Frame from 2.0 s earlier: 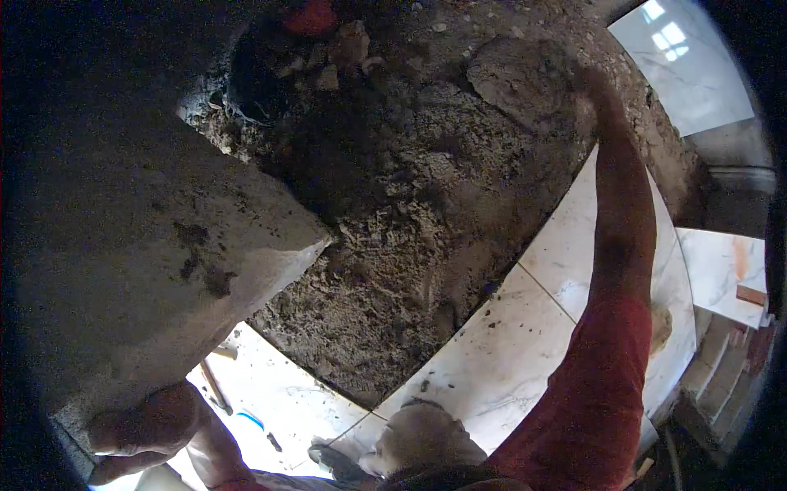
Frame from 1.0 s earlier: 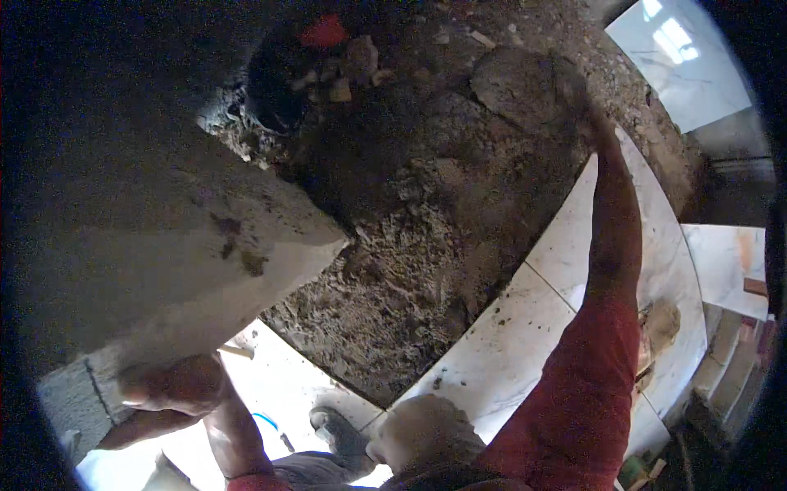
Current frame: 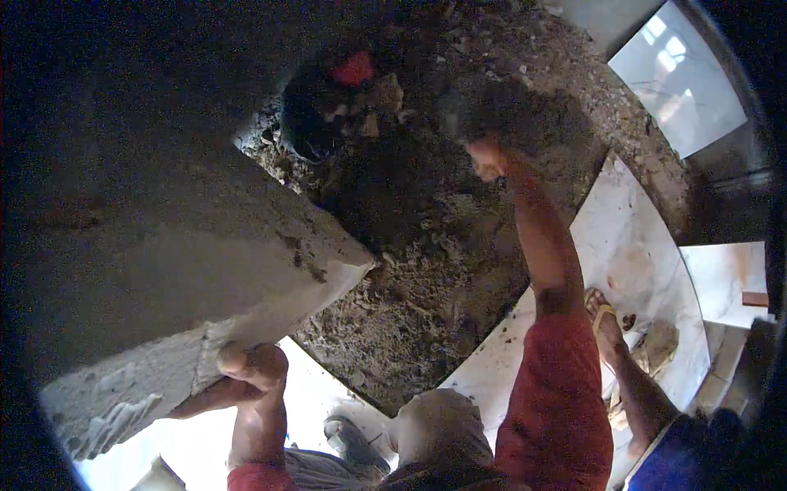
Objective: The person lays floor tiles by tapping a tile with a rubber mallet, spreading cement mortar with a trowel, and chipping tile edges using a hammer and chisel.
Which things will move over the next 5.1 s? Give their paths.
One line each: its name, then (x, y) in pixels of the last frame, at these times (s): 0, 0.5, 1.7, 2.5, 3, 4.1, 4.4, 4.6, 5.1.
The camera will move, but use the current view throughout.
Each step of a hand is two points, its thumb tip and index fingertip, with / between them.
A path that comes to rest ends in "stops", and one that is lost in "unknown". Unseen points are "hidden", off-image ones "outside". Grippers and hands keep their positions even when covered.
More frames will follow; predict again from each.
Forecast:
steel trowel with wooden handle: (462, 130) (552, 126) (527, 208) (562, 189) (436, 181) (431, 198) (463, 130) (490, 172) (472, 161)
left hand: (201, 334)/(186, 343) (216, 364)/(202, 369) (202, 332)/(202, 318) (202, 335)/(212, 296) (186, 327)/(130, 313) (223, 348)/(147, 387) (232, 345)/(166, 330) (214, 348)/(174, 303) (198, 347)/(187, 318)
right hand: (475, 137)/(476, 143) (546, 133)/(537, 137) (542, 232)/(546, 237) (573, 204)/(565, 214) (456, 194)/(461, 203) (453, 212)/(456, 205) (471, 164)/(479, 161) (505, 202)/(511, 198) (458, 182)/(451, 183)

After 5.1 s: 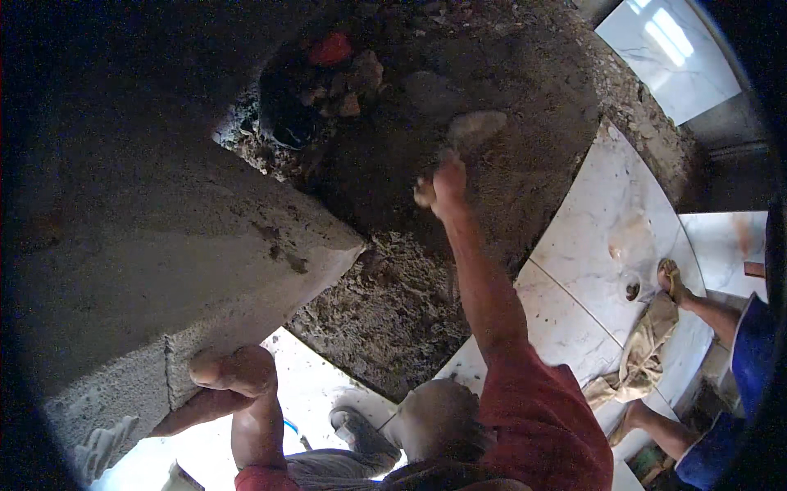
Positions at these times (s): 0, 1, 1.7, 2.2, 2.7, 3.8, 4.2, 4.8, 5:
steel trowel with wooden handle: (462, 135) (513, 161) (527, 233) (460, 258) (458, 250) (239, 231) (228, 202) (255, 223) (271, 223)
left hand: (191, 350)/(178, 320) (201, 326)/(138, 333) (234, 341)/(167, 352) (313, 390)/(300, 377) (280, 394)/(273, 387) (262, 356)/(253, 349) stops
right hand: (448, 157)/(441, 159) (528, 179)/(527, 183) (527, 276)/(526, 277) (476, 297)/(483, 273) (475, 292)/(485, 264) (263, 255)/(264, 229) (245, 220)/(248, 199) (279, 237)/(271, 216) (291, 238)/(283, 212)

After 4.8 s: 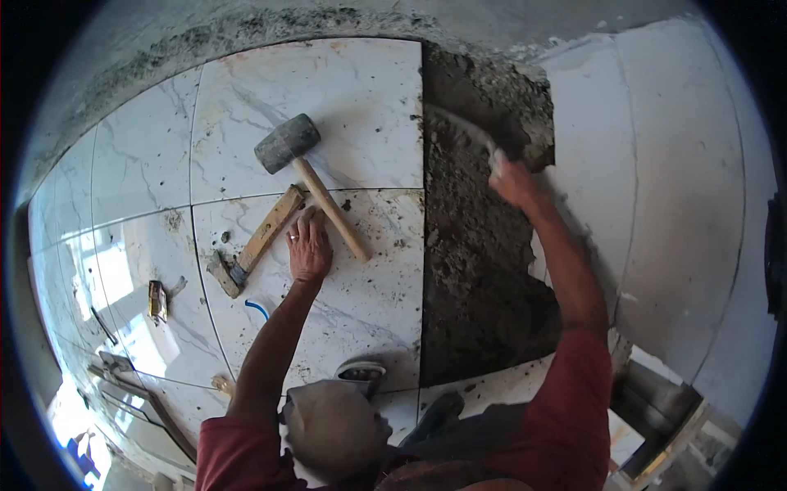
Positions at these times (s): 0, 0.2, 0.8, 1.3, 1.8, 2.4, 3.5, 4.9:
steel trowel with wooden handle: (481, 136) (499, 162) (508, 144) (512, 131) (498, 132) (481, 114) (477, 151) (484, 329)
left hand: (321, 237)/(319, 214) (321, 235)/(319, 212) (322, 231)/(320, 210) (322, 230)/(321, 208) (320, 232)/(319, 211) (325, 232)/(323, 213) (325, 230)/(324, 210) (411, 187)/(399, 164)
right hand: (493, 178)/(498, 154) (507, 197)/(517, 173) (506, 194)/(522, 173) (503, 180)/(521, 158) (498, 188)/(510, 163) (506, 152)/(505, 136) (502, 185)/(506, 179) (503, 365)/(508, 351)

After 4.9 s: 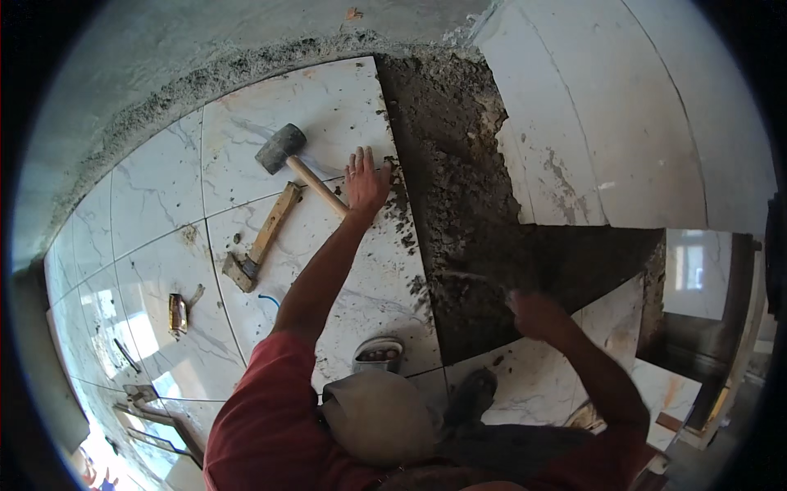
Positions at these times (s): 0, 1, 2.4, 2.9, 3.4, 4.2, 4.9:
steel trowel with wooden handle: (486, 280) (467, 179) (195, 189) (176, 198) (186, 178) (192, 183) (190, 196)
left hand: (384, 169)/(368, 151) (236, 264)/(228, 253) (222, 230)/(212, 218) (209, 179)/(183, 171) (202, 161)/(190, 158) (224, 167)/(209, 159) (219, 228)/(210, 215)
right hand: (516, 311)/(517, 298) (478, 221)/(490, 205) (221, 203)/(214, 184) (172, 188)/(185, 174) (113, 197)/(95, 163) (196, 177)/(196, 167) (211, 201)/(212, 190)

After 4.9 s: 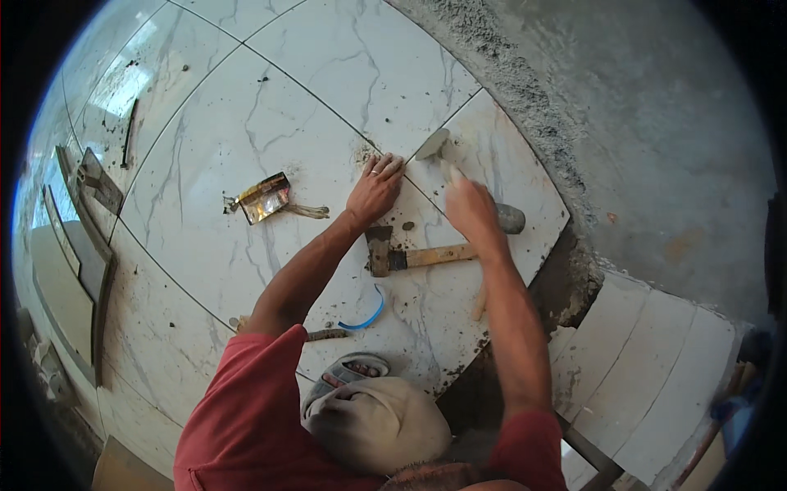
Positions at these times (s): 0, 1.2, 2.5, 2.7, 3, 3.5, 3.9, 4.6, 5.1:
steel trowel with wooden handle: (440, 153) (506, 115) (481, 120) (470, 128) (455, 141) (441, 151) (441, 154) (472, 234) (458, 219)
right hand: (459, 196)/(459, 181) (523, 148)/(525, 136) (487, 152)/(492, 139) (476, 162)/(483, 144) (463, 180)/(466, 159) (457, 196)/(458, 175) (450, 194)/(450, 170) (498, 278)/(490, 263) (469, 276)/(475, 249)

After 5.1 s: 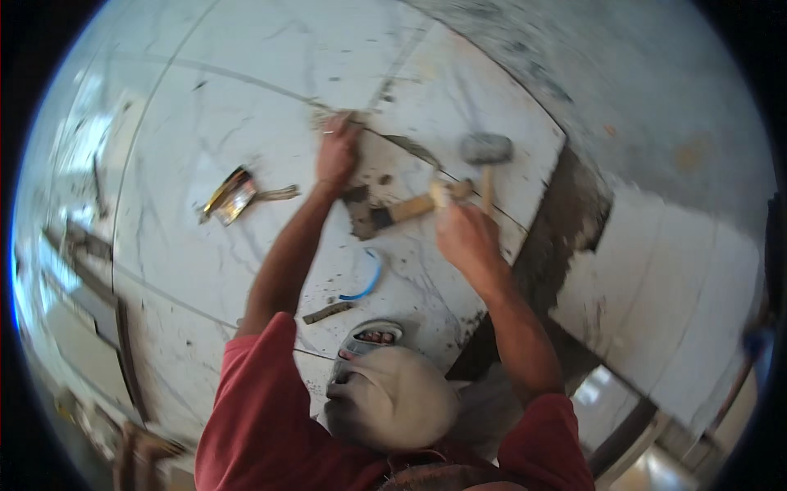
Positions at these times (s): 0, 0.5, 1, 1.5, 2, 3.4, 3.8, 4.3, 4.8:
steel trowel with wooden handle: (429, 162) (416, 162) (426, 169) (440, 173) (467, 145) (414, 82) stops
hatchet with wooden handle: (402, 210) (402, 210) (402, 210) (402, 210) (402, 210) (398, 220) (332, 203) (333, 128) (353, 117)
left hand: (347, 142)/(357, 125) (345, 140)/(357, 125) (346, 141)/(355, 124) (352, 141)/(362, 126) (353, 142)/(361, 126) (364, 248)/(369, 245) (342, 200)/(340, 199) (339, 134)/(328, 136) (349, 128)/(335, 126)
right hand: (449, 220)/(449, 189) (450, 218)/(449, 196) (484, 200)/(494, 190) (464, 218)/(461, 196) (497, 209)/(495, 171) (410, 231)/(416, 206) (389, 252)/(404, 221) (472, 219)/(494, 201) (469, 211)/(478, 197)

